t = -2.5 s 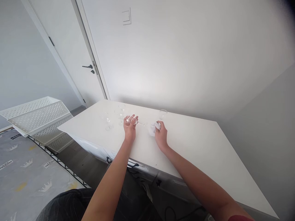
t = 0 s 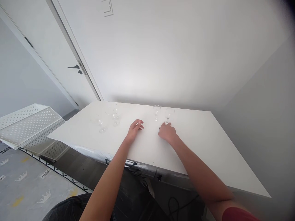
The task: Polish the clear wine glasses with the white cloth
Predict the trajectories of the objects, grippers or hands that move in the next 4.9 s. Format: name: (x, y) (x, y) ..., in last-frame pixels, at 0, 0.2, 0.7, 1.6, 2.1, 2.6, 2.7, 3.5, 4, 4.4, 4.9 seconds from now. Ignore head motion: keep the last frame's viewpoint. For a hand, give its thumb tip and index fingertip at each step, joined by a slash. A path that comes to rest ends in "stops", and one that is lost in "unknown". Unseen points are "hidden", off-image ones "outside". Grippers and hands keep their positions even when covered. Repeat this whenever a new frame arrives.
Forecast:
white cloth: hidden hidden (161, 126) (137, 130) (142, 129) (153, 118) (148, 118) (144, 123) (142, 126) (142, 126) (144, 125)
clear wine glass: (115, 117) (115, 117) (115, 117) (116, 118) (121, 116) (132, 119) (133, 120) (136, 121) (136, 122) (134, 122) (137, 123)
left hand: (140, 121)/(143, 125) (138, 120)/(141, 125) (120, 120)/(122, 125) (111, 121)/(111, 117) (118, 118)/(120, 115) (133, 120)/(133, 114) (136, 121)/(135, 115) (140, 124)/(139, 117) (138, 122)/(137, 117) (136, 121)/(136, 117) (140, 123)/(139, 119)
right hand: (161, 133)/(164, 124) (162, 131)/(165, 122) (163, 130)/(165, 122) (143, 126)/(143, 125) (145, 124)/(148, 120) (155, 118)/(155, 118) (150, 120)/(151, 118) (145, 126)/(146, 113) (141, 132)/(142, 116) (143, 128)/(145, 115) (145, 128)/(144, 117)

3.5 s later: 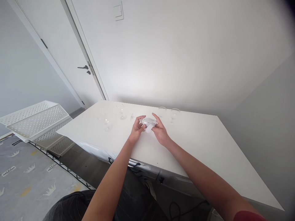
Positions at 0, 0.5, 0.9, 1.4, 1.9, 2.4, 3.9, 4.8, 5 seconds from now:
white cloth: (149, 124) (148, 127) (147, 127) (150, 125) (150, 127) (151, 126) (155, 119) (158, 129) (156, 125)
clear wine glass: (142, 121) (142, 122) (140, 122) (143, 123) (144, 124) (145, 124) (149, 119) (154, 125) (154, 124)
left hand: (146, 125)/(145, 118) (144, 123)/(143, 118) (142, 122)/(142, 118) (145, 123)/(145, 119) (146, 123)/(145, 120) (147, 123)/(146, 121) (146, 123)/(147, 129) (151, 130)/(148, 136) (151, 130)/(147, 135)
right hand: (150, 127)/(152, 114) (146, 132)/(148, 117) (149, 129)/(150, 116) (150, 128)/(150, 118) (149, 128)/(148, 121) (150, 128)/(150, 121) (160, 120)/(163, 113) (155, 125)/(151, 122) (152, 126)/(158, 116)

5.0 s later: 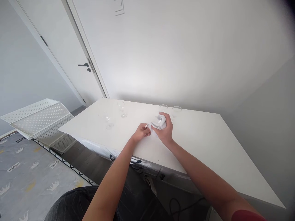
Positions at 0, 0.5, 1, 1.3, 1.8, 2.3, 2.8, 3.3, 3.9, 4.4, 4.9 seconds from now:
white cloth: (158, 123) (157, 127) (154, 134) (152, 126) (144, 137) (144, 138) (145, 136) (151, 127) (150, 128) (149, 128) (152, 131)
clear wine glass: (155, 122) (155, 126) (153, 122) (155, 118) (141, 123) (139, 124) (135, 125) (135, 122) (136, 124) (136, 124) (139, 125)
left hand: (153, 129)/(148, 133) (152, 130)/(149, 134) (151, 127)/(151, 129) (146, 126)/(149, 116) (142, 120)/(144, 117) (136, 120)/(139, 118) (131, 117)/(135, 116) (135, 122)/(133, 117) (136, 124)/(133, 119) (136, 123)/(133, 119) (140, 124)/(137, 120)
right hand: (153, 124)/(159, 114) (152, 129)/(157, 118) (152, 122)/(148, 124) (151, 121)/(149, 121) (141, 129)/(142, 134) (142, 131)/(145, 134) (145, 126)/(140, 130) (145, 127)/(148, 125) (147, 126)/(149, 127) (144, 128)/(147, 129) (149, 125)/(151, 129)

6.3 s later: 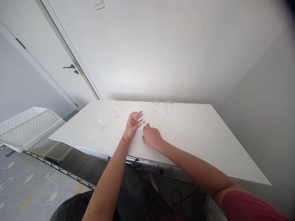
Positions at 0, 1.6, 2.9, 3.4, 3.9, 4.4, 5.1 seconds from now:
white cloth: (145, 129) (139, 133) (139, 125) (134, 132) (133, 132) (135, 133) (142, 123)
clear wine glass: (140, 120) (171, 116) stops
clear wine glass: (100, 122) (100, 122) (127, 124) (122, 127) (122, 128) (123, 128) (123, 124)
right hand: (145, 135)/(145, 130) (137, 135)/(135, 126) (143, 125)/(146, 121) (139, 131)/(136, 119) (137, 136)/(136, 120) (139, 125)/(139, 128) (141, 128)/(141, 123)

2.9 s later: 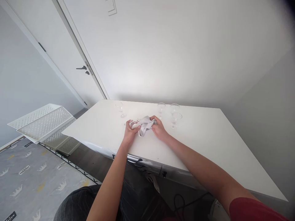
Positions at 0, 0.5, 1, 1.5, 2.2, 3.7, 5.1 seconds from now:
white cloth: (144, 125) (139, 132) (138, 132) (140, 133) (147, 124) (144, 130) (144, 124)
clear wine glass: (133, 124) (128, 127) (128, 128) (128, 128) (128, 124) (136, 128) (138, 126)
left hand: (140, 126)/(133, 121) (135, 125)/(125, 122) (134, 125)/(123, 122) (134, 126)/(125, 123) (129, 123)/(127, 119) (139, 128)/(139, 123) (140, 127)/(139, 121)
right hand: (149, 126)/(151, 122) (144, 131)/(142, 120) (142, 136)/(141, 121) (144, 125)/(144, 128) (146, 129)/(146, 124) (146, 125)/(141, 120) (148, 123)/(145, 117)

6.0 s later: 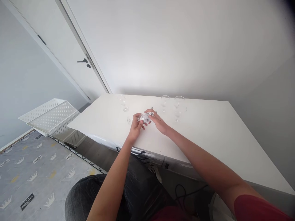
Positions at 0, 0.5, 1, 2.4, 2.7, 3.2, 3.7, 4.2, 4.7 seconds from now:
white cloth: (147, 117) (148, 115) (150, 116) (155, 120) (150, 121) (146, 115) (150, 118) (153, 122) (159, 118)
clear wine glass: (141, 118) (141, 118) (144, 119) (151, 123) (146, 121) (143, 116) (147, 118) (151, 124) (153, 121)
left hand: (143, 120)/(142, 116) (141, 119)/(141, 113) (144, 120)/(144, 117) (147, 124)/(149, 124) (142, 119)/(143, 125) (140, 118)/(142, 127) (144, 125)/(144, 130) (149, 126)/(146, 135) (149, 126)/(148, 133)
right hand: (149, 115)/(145, 114) (147, 120)/(146, 114) (151, 119)/(147, 115) (153, 113)/(155, 117) (151, 115)/(147, 115) (146, 119)/(149, 106) (147, 120)/(149, 108) (151, 116)/(155, 120) (158, 108)/(155, 114)

